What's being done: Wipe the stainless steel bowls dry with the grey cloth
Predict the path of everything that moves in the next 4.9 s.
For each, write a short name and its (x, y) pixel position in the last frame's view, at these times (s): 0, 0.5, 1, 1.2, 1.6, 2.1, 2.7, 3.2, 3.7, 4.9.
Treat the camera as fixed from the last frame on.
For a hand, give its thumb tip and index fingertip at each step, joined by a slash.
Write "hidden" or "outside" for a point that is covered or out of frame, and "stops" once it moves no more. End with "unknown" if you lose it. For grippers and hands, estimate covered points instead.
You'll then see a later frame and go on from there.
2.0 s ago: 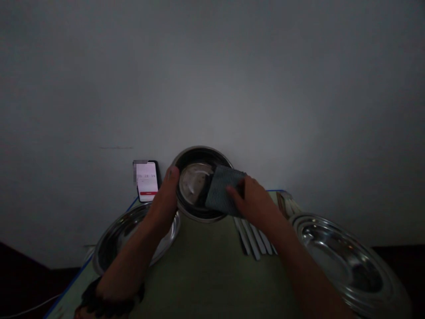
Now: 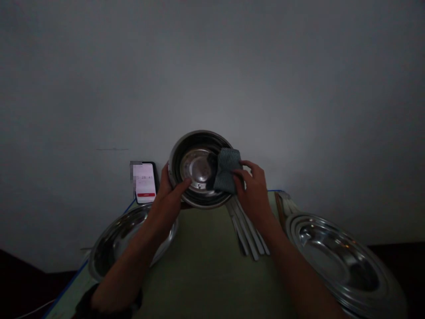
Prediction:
small stainless steel bowl: (201, 169) (203, 170) (221, 173) (222, 179) (218, 183) (218, 182) (217, 187) (215, 191) (213, 195) (202, 193)
grey cloth: (227, 170) (225, 173) (243, 173) (244, 174) (241, 172) (241, 172) (240, 183) (241, 182) (238, 184) (241, 179)
left hand: (193, 175)/(179, 158) (199, 181)/(179, 158) (211, 197)/(193, 160) (209, 202)/(196, 162) (203, 201)/(194, 161) (205, 201)/(195, 161) (197, 203)/(198, 161) (203, 196)/(191, 160) (195, 202)/(201, 166) (179, 202)/(189, 168)
right hand: (238, 176)/(233, 172) (231, 190)/(221, 184) (232, 178)/(248, 168) (236, 178)/(250, 171) (234, 181)/(247, 165) (233, 181)/(247, 165) (237, 176)/(240, 175) (239, 175)/(240, 172) (238, 175)/(238, 173) (241, 169)/(231, 178)

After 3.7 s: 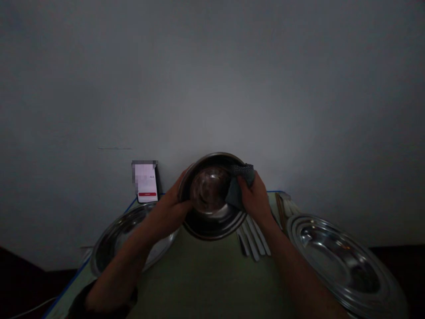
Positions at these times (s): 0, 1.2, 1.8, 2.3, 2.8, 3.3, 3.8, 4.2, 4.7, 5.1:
small stainless steel bowl: (214, 195) (204, 194) (198, 188) (227, 171) (210, 212) (218, 179) (211, 203) (217, 177) (210, 207) (219, 183)
grey cloth: (239, 184) (243, 180) (229, 188) (232, 192) (234, 195) (239, 190) (238, 192) (240, 186) (235, 188) (241, 186)
left hand: (197, 202)/(203, 166) (180, 202)/(190, 168) (181, 188)/(178, 162) (222, 204)/(199, 156) (192, 224)/(209, 180) (204, 197)/(182, 147) (196, 214)/(203, 164) (204, 191)/(181, 145) (194, 214)/(202, 165) (210, 201)/(192, 150)
right hand: (240, 175)/(239, 173) (242, 169)/(232, 178) (228, 181)/(229, 182) unknown

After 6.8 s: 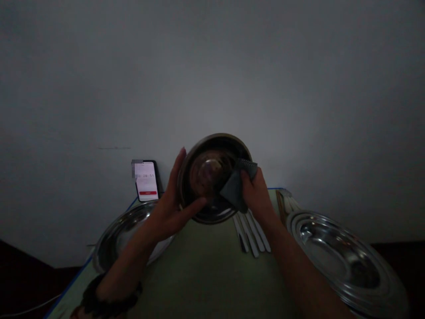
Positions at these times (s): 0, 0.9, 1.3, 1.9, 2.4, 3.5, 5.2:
small stainless steel bowl: (216, 178) (216, 188) (212, 219) (213, 184) (214, 207) (208, 192) (203, 181)
grey cloth: (237, 183) (238, 182) (230, 187) (238, 181) (236, 182) (228, 173) (190, 201)
left hand: (206, 201)/(182, 148) (209, 203)/(185, 149) (201, 216)/(205, 170) (208, 200)/(184, 152) (200, 198)/(197, 159) (184, 172)/(195, 158) (168, 167)/(181, 154)
right hand: (243, 170)/(245, 170) (244, 169)/(246, 170) (231, 180)/(230, 179) (244, 169)/(246, 167) (237, 174)/(237, 172) (235, 175)/(235, 158) (187, 215)/(175, 189)

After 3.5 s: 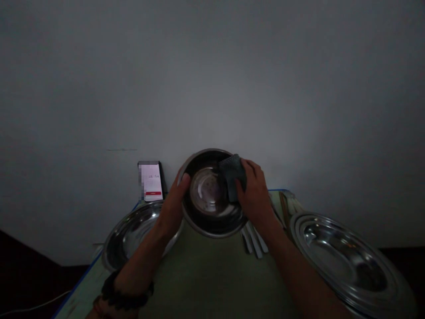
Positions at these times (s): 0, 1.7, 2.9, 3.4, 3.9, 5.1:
small stainless steel bowl: (213, 192) (208, 182) (207, 179) (205, 175) (209, 176) (217, 170)
grey cloth: (232, 175) (196, 201) (195, 201) (224, 177) (237, 174) (247, 178)
left hand: (190, 173)/(200, 159) (175, 168)/(187, 155) (175, 170)/(184, 152) (178, 180)/(176, 156) (179, 194)/(173, 162) (208, 189)/(174, 151)
right hand: (239, 177)/(239, 159) (193, 214)/(181, 190) (199, 212)/(177, 200) (220, 189)/(237, 160) (226, 176)/(244, 164) (246, 167)/(254, 168)

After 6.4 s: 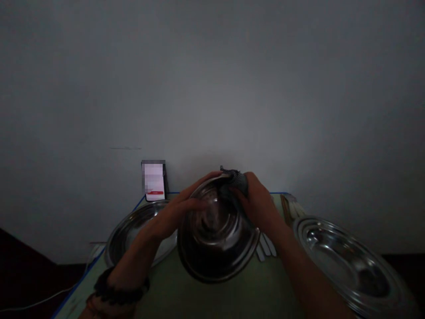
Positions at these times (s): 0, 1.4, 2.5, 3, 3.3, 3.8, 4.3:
small stainless steel bowl: (218, 227) (219, 183) (222, 216) (221, 187) (219, 218) (220, 185) (218, 228)
grey cloth: (233, 184) (243, 182) (240, 185) (243, 183) (238, 185) (245, 183) (235, 190)
left hand: (209, 203)/(220, 173) (222, 198)/(191, 150) (206, 204)/(213, 166) (212, 195)/(193, 152) (201, 201)/(211, 168) (219, 201)/(192, 148) (207, 211)/(216, 172)
right hand: (233, 186)/(238, 185) (245, 175)/(250, 177) (240, 180)/(243, 180) (246, 175)/(250, 176) (238, 182)/(241, 181) (248, 174)/(252, 176) (236, 188)/(238, 186)

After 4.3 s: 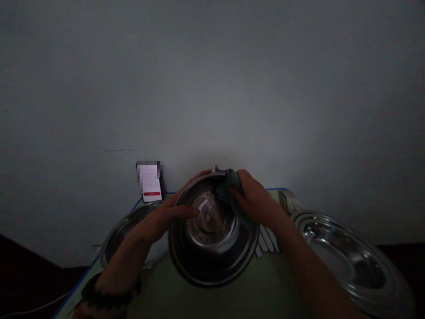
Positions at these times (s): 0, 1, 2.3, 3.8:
small stainless steel bowl: (213, 228) (207, 180) (229, 196) (221, 189)
grey cloth: (230, 189) (228, 177) (226, 181) (215, 177)
left hand: (201, 212)/(210, 172) (192, 177)/(189, 158) (201, 182)/(208, 164) (191, 174)/(202, 157)
right hand: (231, 186)/(233, 185) (226, 191)/(213, 184) (220, 188)/(219, 170) (212, 191)/(219, 168)

